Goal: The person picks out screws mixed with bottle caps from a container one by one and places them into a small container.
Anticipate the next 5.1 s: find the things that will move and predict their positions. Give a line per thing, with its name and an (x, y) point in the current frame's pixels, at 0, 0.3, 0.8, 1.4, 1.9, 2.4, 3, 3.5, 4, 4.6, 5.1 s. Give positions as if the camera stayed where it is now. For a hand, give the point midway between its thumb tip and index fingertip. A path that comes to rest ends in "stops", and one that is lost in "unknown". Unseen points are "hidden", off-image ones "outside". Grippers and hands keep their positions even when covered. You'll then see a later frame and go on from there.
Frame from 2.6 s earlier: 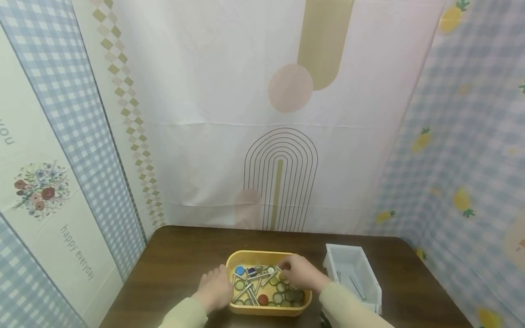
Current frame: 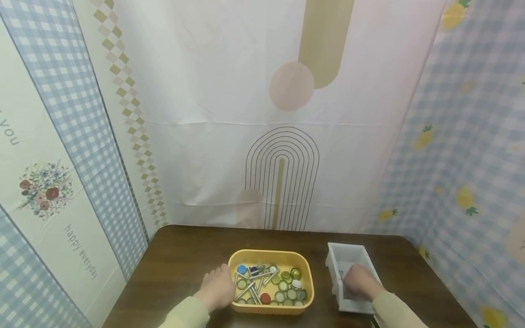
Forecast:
long silver screw: (348, 288) (359, 291) stops
long silver screw: (270, 277) (270, 277) (270, 277) (270, 277) (270, 277) (270, 277) (272, 281) (275, 280) (283, 280) (289, 276) (293, 272)
right hand: (352, 281) (348, 265) (309, 255) (281, 271) (278, 272) (278, 272) (276, 271) (280, 273) (285, 269) (290, 268) (291, 263)

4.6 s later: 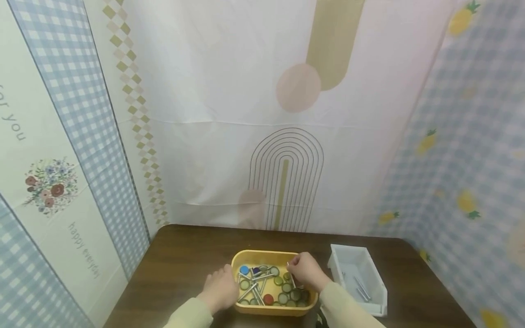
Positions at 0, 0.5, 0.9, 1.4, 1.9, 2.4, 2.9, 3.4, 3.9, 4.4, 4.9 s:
long silver screw: (292, 279) (296, 274) (306, 272) (331, 273) (351, 277) (354, 285) (349, 287) (347, 286) (347, 285) (353, 288) (353, 288)
right hand: (293, 270) (294, 266) (303, 263) (327, 264) (346, 265) (352, 276) (353, 286) (353, 289) (353, 289) (352, 278) (342, 255)

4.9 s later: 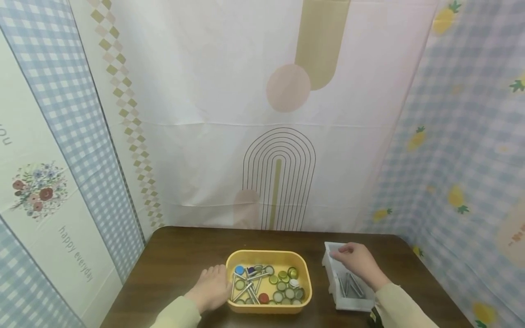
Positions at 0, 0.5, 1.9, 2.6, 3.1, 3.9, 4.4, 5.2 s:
long silver screw: (257, 276) (257, 276) (257, 276) (255, 278) (259, 270) (278, 262) (302, 257) (337, 258)
right hand: (336, 252) (289, 258) (263, 278) (258, 285) (267, 276) (282, 270) (304, 264) (337, 261)

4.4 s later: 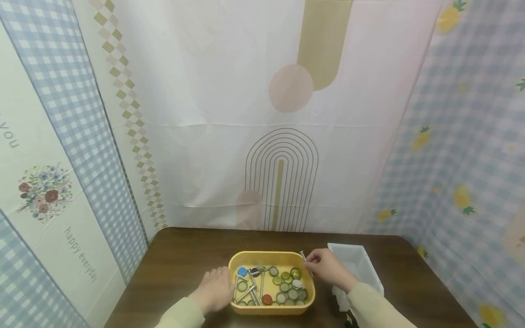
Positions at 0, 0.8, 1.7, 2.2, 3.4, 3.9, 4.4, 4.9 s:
long silver screw: (305, 258) (340, 259) (345, 278) (343, 283) stops
right hand: (307, 264) (340, 261) (348, 282) (350, 286) (350, 266) (311, 253) (272, 266) (268, 268)

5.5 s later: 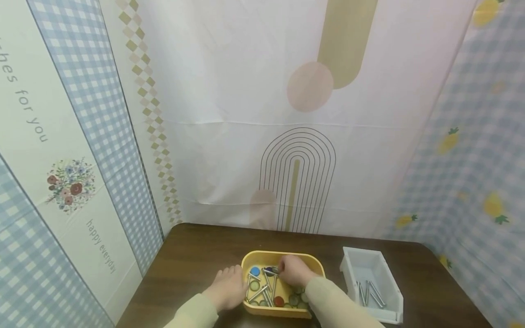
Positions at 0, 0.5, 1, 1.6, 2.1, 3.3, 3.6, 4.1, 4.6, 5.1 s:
long silver screw: (271, 271) (269, 271) (270, 272) (273, 268) (282, 265) (290, 269) (293, 270) (295, 271) (299, 272) (308, 266)
right hand: (284, 274) (274, 274) (277, 276) (278, 274) (285, 274) (292, 270) (294, 271) (296, 271) (301, 271) (309, 266)

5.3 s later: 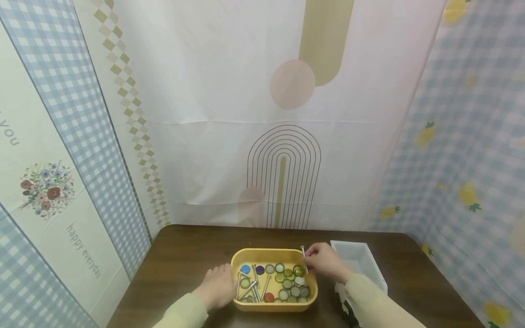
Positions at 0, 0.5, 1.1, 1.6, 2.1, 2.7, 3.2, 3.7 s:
long silver screw: (304, 259) (325, 255) (344, 259) (348, 268) (347, 275) (349, 280) (350, 283) hidden
right hand: (307, 259) (326, 256) (345, 259) (351, 267) (349, 274) (349, 277) (348, 267) (307, 258)

